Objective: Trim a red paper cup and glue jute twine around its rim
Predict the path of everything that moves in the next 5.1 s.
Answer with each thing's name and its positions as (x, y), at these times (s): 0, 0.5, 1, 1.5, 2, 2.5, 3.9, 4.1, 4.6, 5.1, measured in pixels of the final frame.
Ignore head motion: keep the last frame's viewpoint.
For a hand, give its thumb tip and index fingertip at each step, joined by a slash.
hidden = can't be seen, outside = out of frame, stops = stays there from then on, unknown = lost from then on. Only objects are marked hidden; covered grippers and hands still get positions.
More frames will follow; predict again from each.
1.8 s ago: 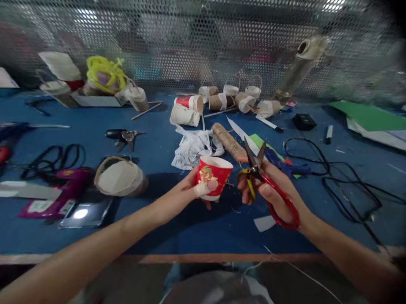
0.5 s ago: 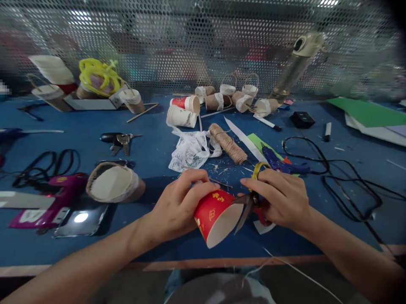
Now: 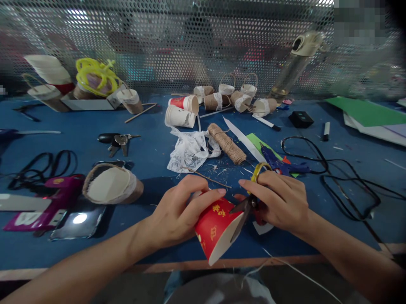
red paper cup: (218, 230) (220, 225) (224, 227) (225, 233) (225, 233) (226, 234) stops
left hand: (210, 205)/(221, 194) (218, 218)/(225, 191) (216, 211)/(224, 198) (215, 214)/(227, 203) (216, 214)/(225, 203) (217, 215)/(223, 203) (221, 222)/(227, 201) (222, 223)/(226, 200) (223, 226)/(227, 201) (223, 227)/(228, 202)
right hand: (246, 189)/(239, 185) (259, 190)/(241, 186) (244, 188)/(241, 183) (242, 192)/(240, 186) (242, 190)/(239, 187) (241, 189)/(245, 184) (241, 186)/(244, 179) stops

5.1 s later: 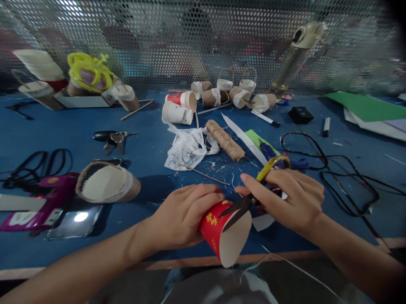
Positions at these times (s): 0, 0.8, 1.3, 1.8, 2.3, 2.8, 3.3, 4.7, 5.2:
left hand: (221, 224)/(225, 199) (222, 225)/(227, 199) (224, 232)/(226, 202) (224, 235)/(227, 205) (221, 228)/(226, 200) (217, 217)/(224, 201) (219, 219)/(225, 202) (225, 240)/(227, 198) (225, 242)/(227, 199)
right hand: (241, 182)/(242, 179) (235, 186)/(239, 179) (236, 186)/(239, 181) (237, 188)/(239, 183) (247, 186)/(236, 184) (242, 187)/(236, 185) (237, 188)/(238, 188) (240, 182)/(240, 179) (239, 187)/(240, 182)

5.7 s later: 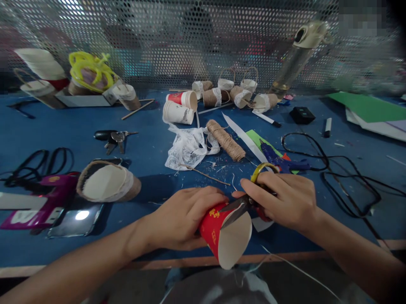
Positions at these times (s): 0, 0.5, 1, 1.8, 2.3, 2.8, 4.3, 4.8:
red paper cup: (226, 234) (225, 240) (225, 245) (226, 248) (225, 247) (225, 252) (208, 179) (202, 171)
scissors with red and yellow handles: (248, 201) (247, 207) (246, 211) (245, 215) (245, 215) (244, 217) (286, 183) (275, 207)
left hand: (224, 248)/(231, 202) (224, 253)/(230, 209) (222, 261)/(229, 218) (222, 270)/(229, 222) (220, 267)/(229, 220) (215, 264)/(230, 227) (216, 199)/(207, 163) (211, 187)/(209, 158)
right hand: (240, 187)/(241, 184) (239, 190)/(242, 188) (242, 192)/(241, 190) (236, 196)/(238, 193) (239, 196)/(239, 194) (237, 200)/(239, 196) (264, 171)/(256, 171) (258, 182)/(244, 178)

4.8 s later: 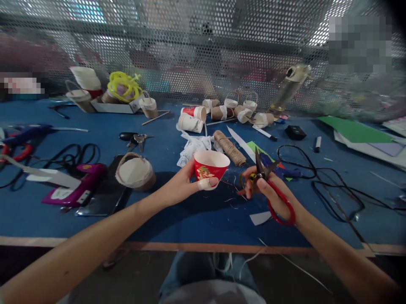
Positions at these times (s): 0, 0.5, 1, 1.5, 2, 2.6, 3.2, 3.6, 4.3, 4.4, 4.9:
red paper cup: (211, 169) (204, 162) (202, 160) (216, 172) (200, 158) (202, 160) (202, 160) (203, 161) (208, 165) stops
scissors with red and yellow handles: (265, 181) (267, 188) (244, 215) (263, 183) stops
left hand: (218, 181)/(216, 159) (213, 167)/(208, 152) (210, 160)/(206, 149) (223, 189)/(220, 167) (209, 164)/(205, 147) (210, 168)/(207, 151) (210, 168)/(209, 150) (210, 168)/(208, 153) (214, 172)/(213, 158) stops
right hand: (256, 178)/(245, 177) (260, 184)/(246, 190) (237, 216)/(231, 205) (257, 185)/(256, 175) (236, 180)/(231, 177) (226, 165)/(226, 166) (232, 172)/(230, 177) (227, 169)/(228, 174) (233, 168)/(233, 173) (232, 169)/(230, 175) (226, 194)/(225, 196)

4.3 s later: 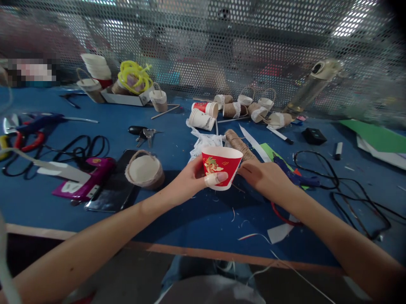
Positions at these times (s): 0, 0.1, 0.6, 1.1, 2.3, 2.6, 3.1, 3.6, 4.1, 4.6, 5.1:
left hand: (230, 177)/(227, 160) (230, 178)/(228, 158) (230, 177)/(226, 161) (227, 177)/(223, 159) (228, 177)/(222, 160) (233, 183)/(228, 166) (230, 177)/(227, 166) (230, 177)/(228, 167) (230, 177)/(228, 168) (230, 176)/(227, 166) (229, 185)/(224, 161)
right hand: (244, 170)/(243, 175) (243, 171)/(240, 176) (236, 198)/(236, 200) (230, 220)/(231, 222) (237, 233)/(250, 252) (222, 234)/(226, 236) unknown

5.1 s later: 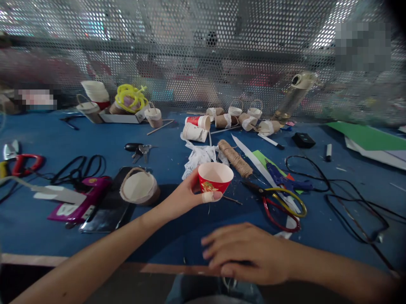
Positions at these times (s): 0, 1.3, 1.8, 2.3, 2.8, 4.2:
red paper cup: (215, 180) (209, 174) (228, 232) (229, 226) (229, 221) (223, 202)
spool of jute twine: (235, 158) (235, 158) (228, 152) (243, 122) (219, 169) (216, 170)
left hand: (222, 196)/(218, 172) (217, 188)/(208, 164) (224, 259)/(235, 213) (226, 249)/(234, 208) (228, 242)/(233, 203) (231, 221)/(226, 189)
right hand: (219, 272)/(206, 258) (251, 184)/(250, 199) (233, 163)/(227, 150) (248, 132)/(240, 114) (238, 128)/(236, 143) (245, 205)/(240, 204)

